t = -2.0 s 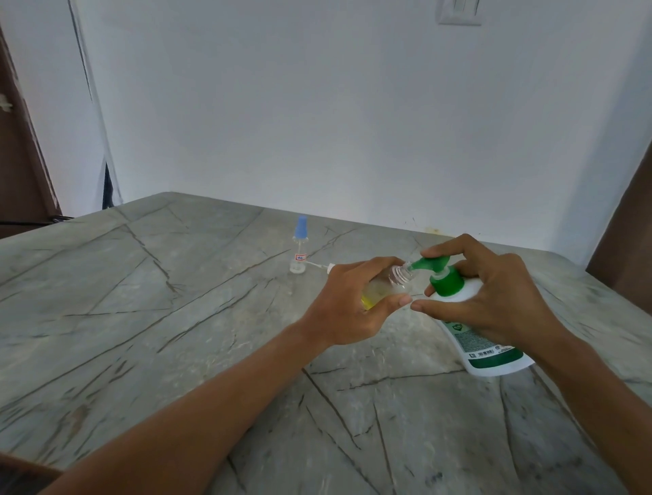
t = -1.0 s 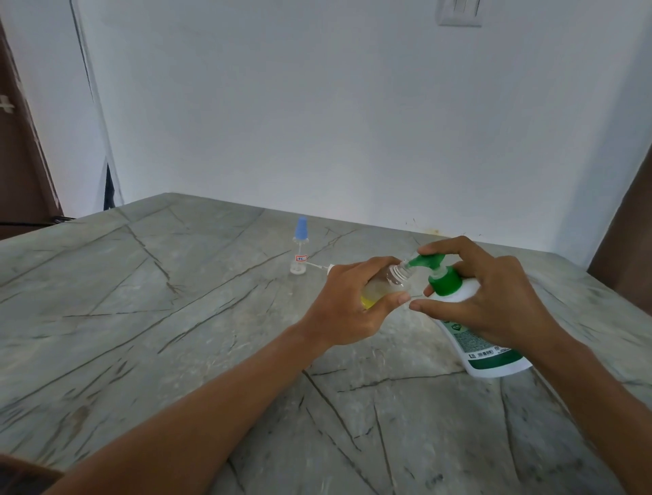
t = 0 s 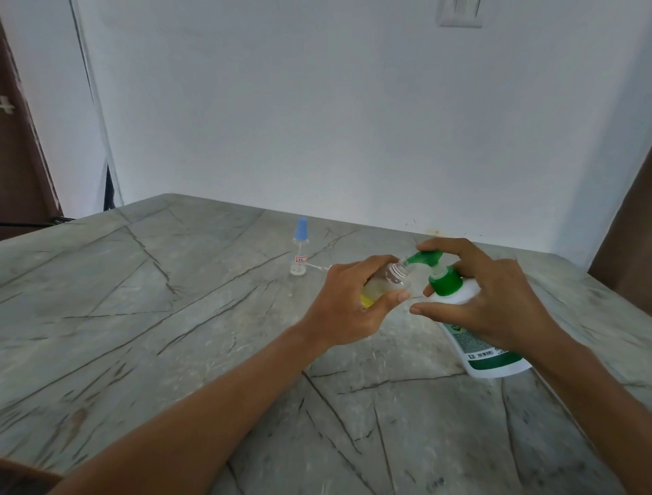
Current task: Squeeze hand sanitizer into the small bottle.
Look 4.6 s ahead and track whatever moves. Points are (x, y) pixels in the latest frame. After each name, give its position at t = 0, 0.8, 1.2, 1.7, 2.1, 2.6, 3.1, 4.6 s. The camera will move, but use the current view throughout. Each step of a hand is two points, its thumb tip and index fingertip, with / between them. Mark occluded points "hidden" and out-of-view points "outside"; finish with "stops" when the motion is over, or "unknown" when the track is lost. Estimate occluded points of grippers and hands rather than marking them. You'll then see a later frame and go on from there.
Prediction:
right hand: (416, 317)/(419, 247) (412, 316)/(415, 246) (416, 315)/(424, 261) (415, 315)/(421, 251) (414, 314)/(422, 259) (413, 314)/(420, 253) (413, 318)/(419, 242) (416, 320)/(422, 251)

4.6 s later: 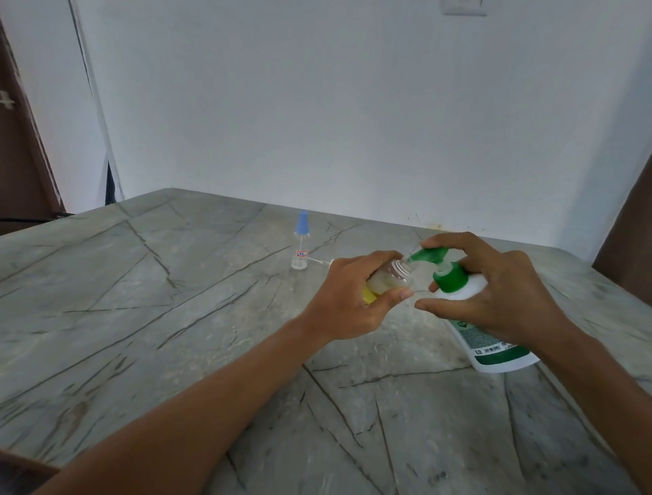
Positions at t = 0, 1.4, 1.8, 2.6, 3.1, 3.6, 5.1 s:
right hand: (419, 313)/(424, 244) (420, 309)/(428, 255) (419, 311)/(422, 244) (419, 304)/(425, 237) (433, 285)/(425, 229) (421, 306)/(428, 244) (418, 318)/(422, 246)

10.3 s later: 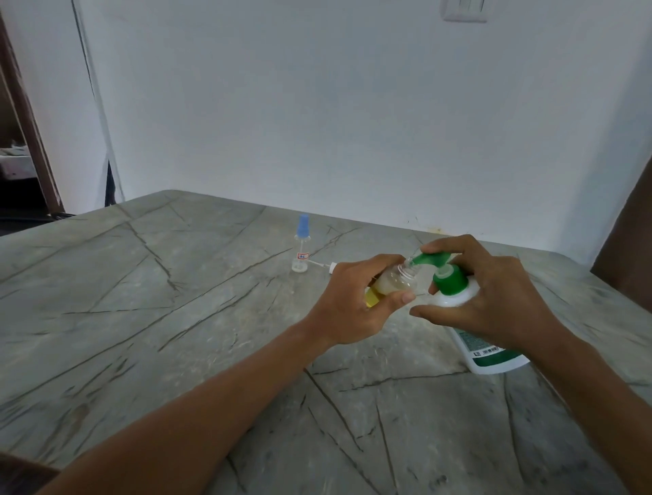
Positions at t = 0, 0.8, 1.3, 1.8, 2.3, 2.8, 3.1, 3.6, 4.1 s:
right hand: (413, 317)/(423, 248) (415, 317)/(427, 249) (415, 320)/(432, 251) (412, 318)/(423, 241) (416, 316)/(430, 256) (416, 315)/(431, 247) (418, 314)/(434, 255) (417, 314)/(430, 248) (420, 328)/(424, 245)

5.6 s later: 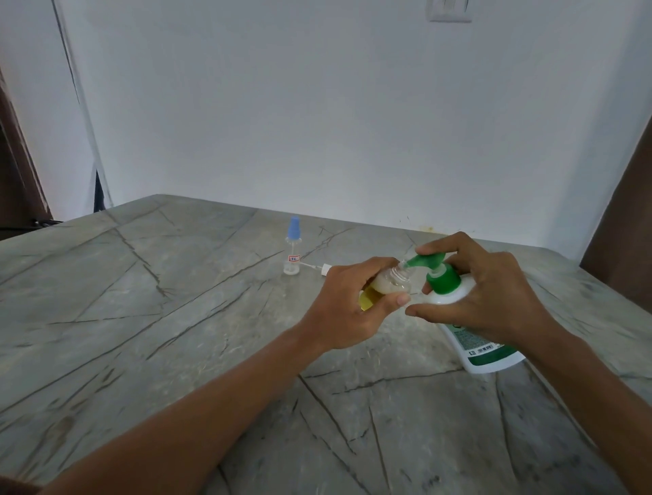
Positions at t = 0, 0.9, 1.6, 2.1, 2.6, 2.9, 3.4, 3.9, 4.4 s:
right hand: (409, 317)/(416, 253) (405, 311)/(417, 253) (409, 314)/(419, 255) (409, 303)/(414, 240) (405, 308)/(417, 252) (406, 323)/(410, 245) (404, 316)/(411, 252) (403, 318)/(410, 255) (400, 321)/(406, 248)

